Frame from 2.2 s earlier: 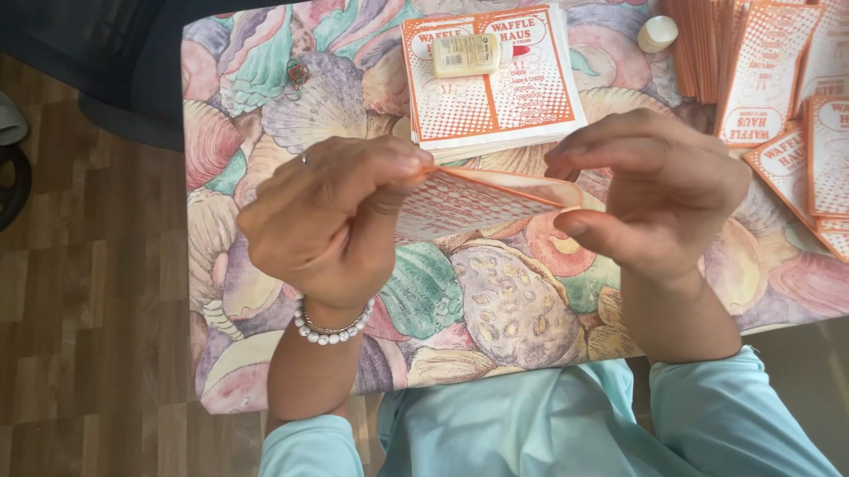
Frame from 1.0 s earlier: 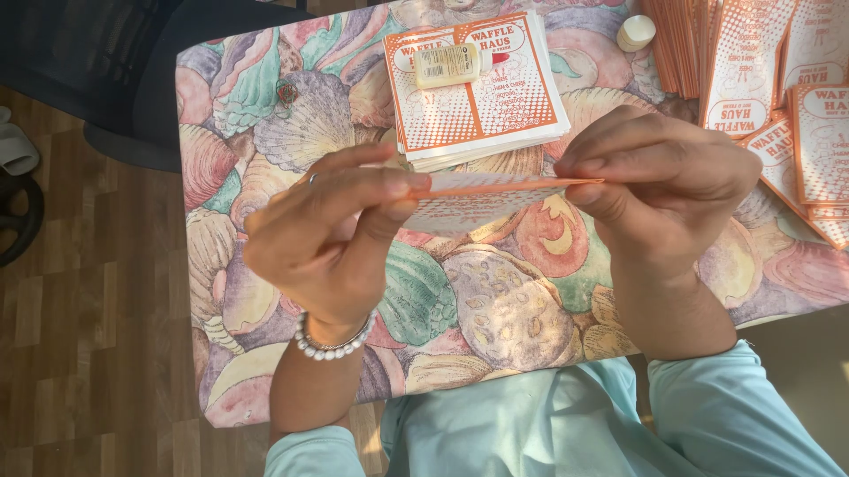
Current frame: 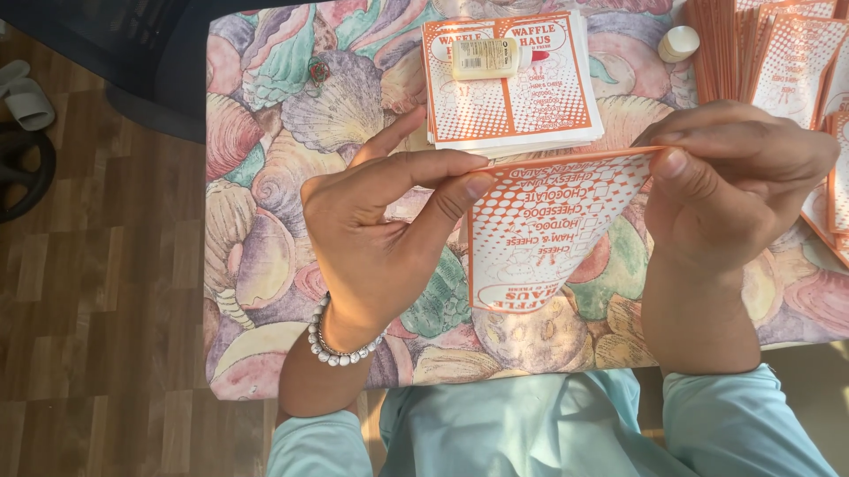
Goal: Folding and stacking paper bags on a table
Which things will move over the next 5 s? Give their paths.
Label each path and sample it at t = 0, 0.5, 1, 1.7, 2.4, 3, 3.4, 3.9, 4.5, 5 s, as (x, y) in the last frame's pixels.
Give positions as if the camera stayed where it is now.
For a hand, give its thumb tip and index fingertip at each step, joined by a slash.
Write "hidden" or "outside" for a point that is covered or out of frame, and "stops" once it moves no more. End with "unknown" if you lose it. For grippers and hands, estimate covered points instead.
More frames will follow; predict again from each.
folded orange and white paper bag: (547, 225) (550, 215) (507, 192) (524, 224) stops
left hand: (485, 172)/(473, 166) (480, 174)/(477, 174) (447, 194)/(445, 189) (463, 238)/(473, 226) (473, 266)/(479, 230) (470, 266)/(489, 224) stops
right hand: (660, 156)/(679, 138) (557, 123)/(568, 109) (461, 225)/(462, 213) (490, 273)/(498, 271) (543, 257)/(536, 263) (568, 254)/(552, 258) (588, 251)/(575, 253) (539, 215)/(522, 209) (600, 175)/(578, 176) (562, 258)/(543, 252)

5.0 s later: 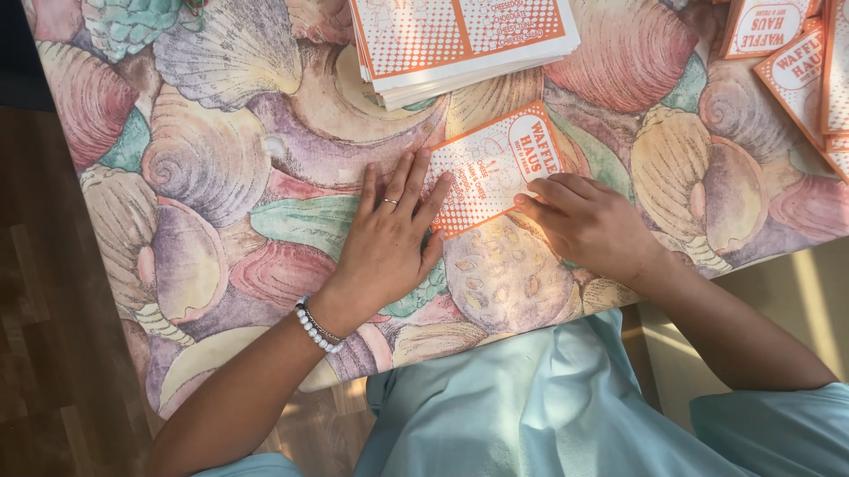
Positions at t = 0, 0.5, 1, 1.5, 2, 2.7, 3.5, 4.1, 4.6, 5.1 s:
folded orange and white paper bag: (490, 170) (482, 177) (485, 174) (561, 95) outside (813, 74) stops
unfolded printed Waffle Haus paper sheets: (460, 29) (460, 29) (460, 29) (460, 29) (460, 29) outside outside stops
left hand: (439, 234)/(450, 177) (442, 237)/(455, 177) (449, 172)/(444, 137) (541, 140)/(522, 149) (443, 78)/(420, 22) (394, 32)/(375, 21) (378, 51)/(367, 64) (379, 53)/(363, 58) (368, 50)/(370, 48) (364, 36)/(363, 44)
right hand: (542, 207)/(520, 204) (493, 169)/(471, 145) (554, 118)/(551, 124) (604, 153)/(681, 74) outside (416, 49)/(423, 40) (440, 43)/(417, 40) (424, 38)/(432, 33) (416, 61)/(419, 46) (416, 62)/(417, 52)

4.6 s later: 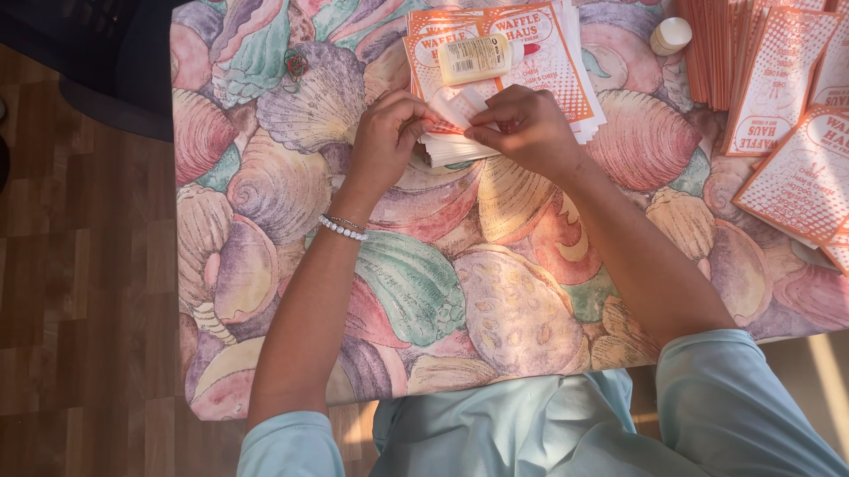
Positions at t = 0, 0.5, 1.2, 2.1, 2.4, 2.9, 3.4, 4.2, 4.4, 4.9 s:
unfolded printed Waffle Haus paper sheets: (499, 72) (499, 73) (494, 74) outside (538, 78) (510, 164) (512, 160) (515, 165) (513, 165) (508, 167)
left hand: (431, 120)/(433, 119) (430, 110)/(429, 116) (440, 115)/(451, 93) outside (414, 78)/(414, 80) (406, 168)/(409, 153) (427, 178)/(431, 163) (424, 184)/(425, 174) (422, 183)/(424, 187) (419, 184)/(418, 175)
right hand: (467, 131)/(471, 121) (467, 132)/(469, 125) (486, 50)/(499, 1) (480, 79)/(482, 37) (615, 144)/outside (545, 183)/(570, 152) (544, 184)/(564, 162) (564, 171)/(628, 106) (563, 171)/(615, 112) (556, 175)/(589, 124)

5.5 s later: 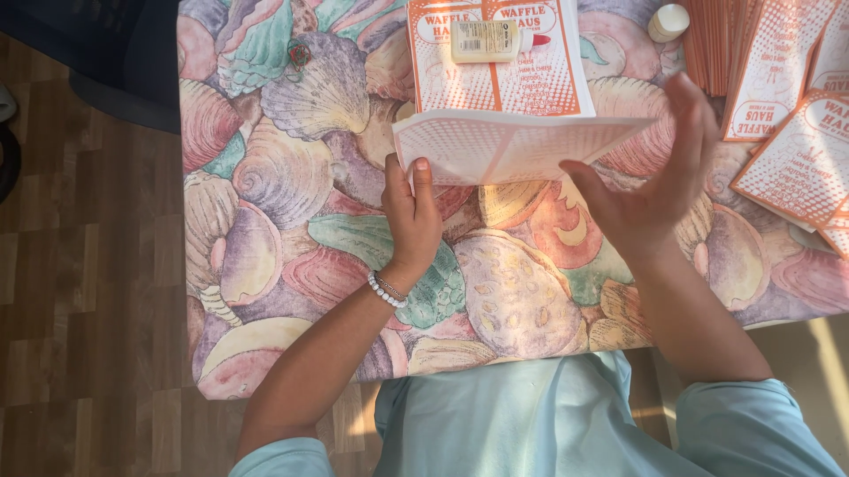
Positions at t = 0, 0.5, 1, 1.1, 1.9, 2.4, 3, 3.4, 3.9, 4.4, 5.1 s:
unfolded printed Waffle Haus paper sheets: (507, 148) (497, 151) (546, 251) (540, 259) (514, 240) stops
left hand: (420, 163)/(422, 164) (419, 166)/(422, 170) (453, 247)/(455, 226) (440, 226)/(428, 195) (439, 192)/(439, 192) (439, 187)/(439, 192) (438, 188)/(438, 192) (434, 192)/(438, 193) (431, 196)/(451, 185) (440, 194)/(456, 190) (440, 198)/(443, 202)
right hand: (566, 162)/(690, 104) (471, 110)/(497, 125) (517, 166)/(519, 163) (510, 178)/(504, 177) (488, 185)/(486, 184) (515, 174)/(498, 175) (520, 172)/(498, 175) (521, 176)/(501, 180) (527, 186)/(499, 182) (529, 195)/(494, 187) (518, 199)/(490, 191)

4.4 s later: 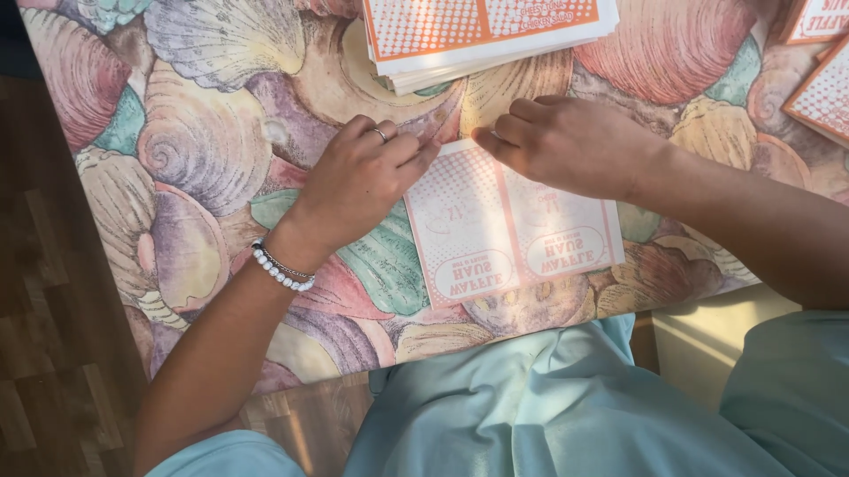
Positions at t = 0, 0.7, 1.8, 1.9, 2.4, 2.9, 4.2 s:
left hand: (413, 156)/(434, 147) (413, 162)/(418, 164) (400, 159)/(403, 159) (390, 164)/(378, 176) (432, 192)/(445, 143) (437, 180)/(454, 140) (464, 178)/(496, 130)
right hand: (529, 143)/(483, 136) (515, 150)/(479, 141) (508, 153)/(458, 142) (511, 152)/(457, 142) (517, 147)/(488, 137) (523, 145)/(485, 137) (560, 140)/(531, 126)

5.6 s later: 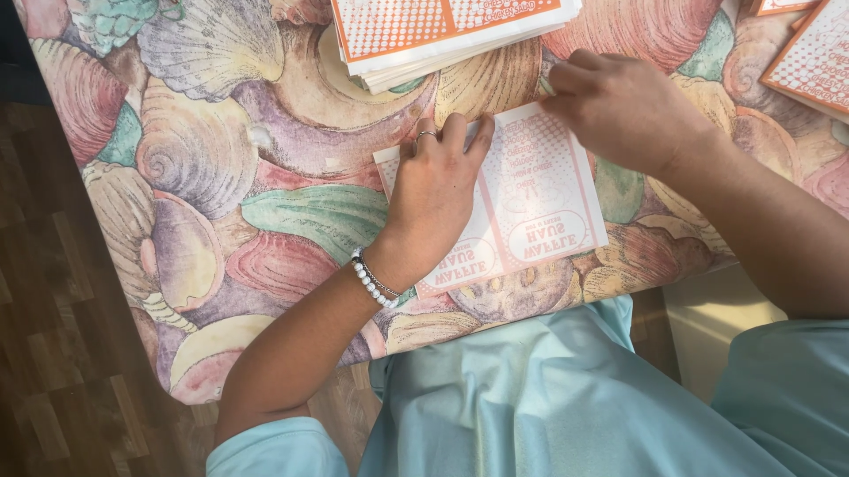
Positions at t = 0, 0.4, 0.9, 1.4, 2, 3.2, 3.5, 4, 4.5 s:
unfolded printed Waffle Haus paper sheets: (488, 199) (489, 195) (489, 198) (486, 197) (495, 192) (539, 127) (500, 223) (475, 216) (476, 215)
left hand: (454, 158)/(483, 117) (456, 158)/(482, 118) (400, 183)/(417, 144) (401, 182)/(418, 144) (493, 163)/(484, 119) (465, 147)/(459, 160) (364, 191)/(361, 168) (404, 193)/(384, 152) (406, 192)/(384, 144)
right hand: (562, 109)/(555, 113) (591, 86)/(561, 83) (554, 108)/(562, 121) (559, 113)/(561, 129) (594, 84)/(582, 76) (380, 64)/(397, 72) (399, 109)/(405, 108) (389, 134)/(386, 120) (393, 133)/(393, 127)

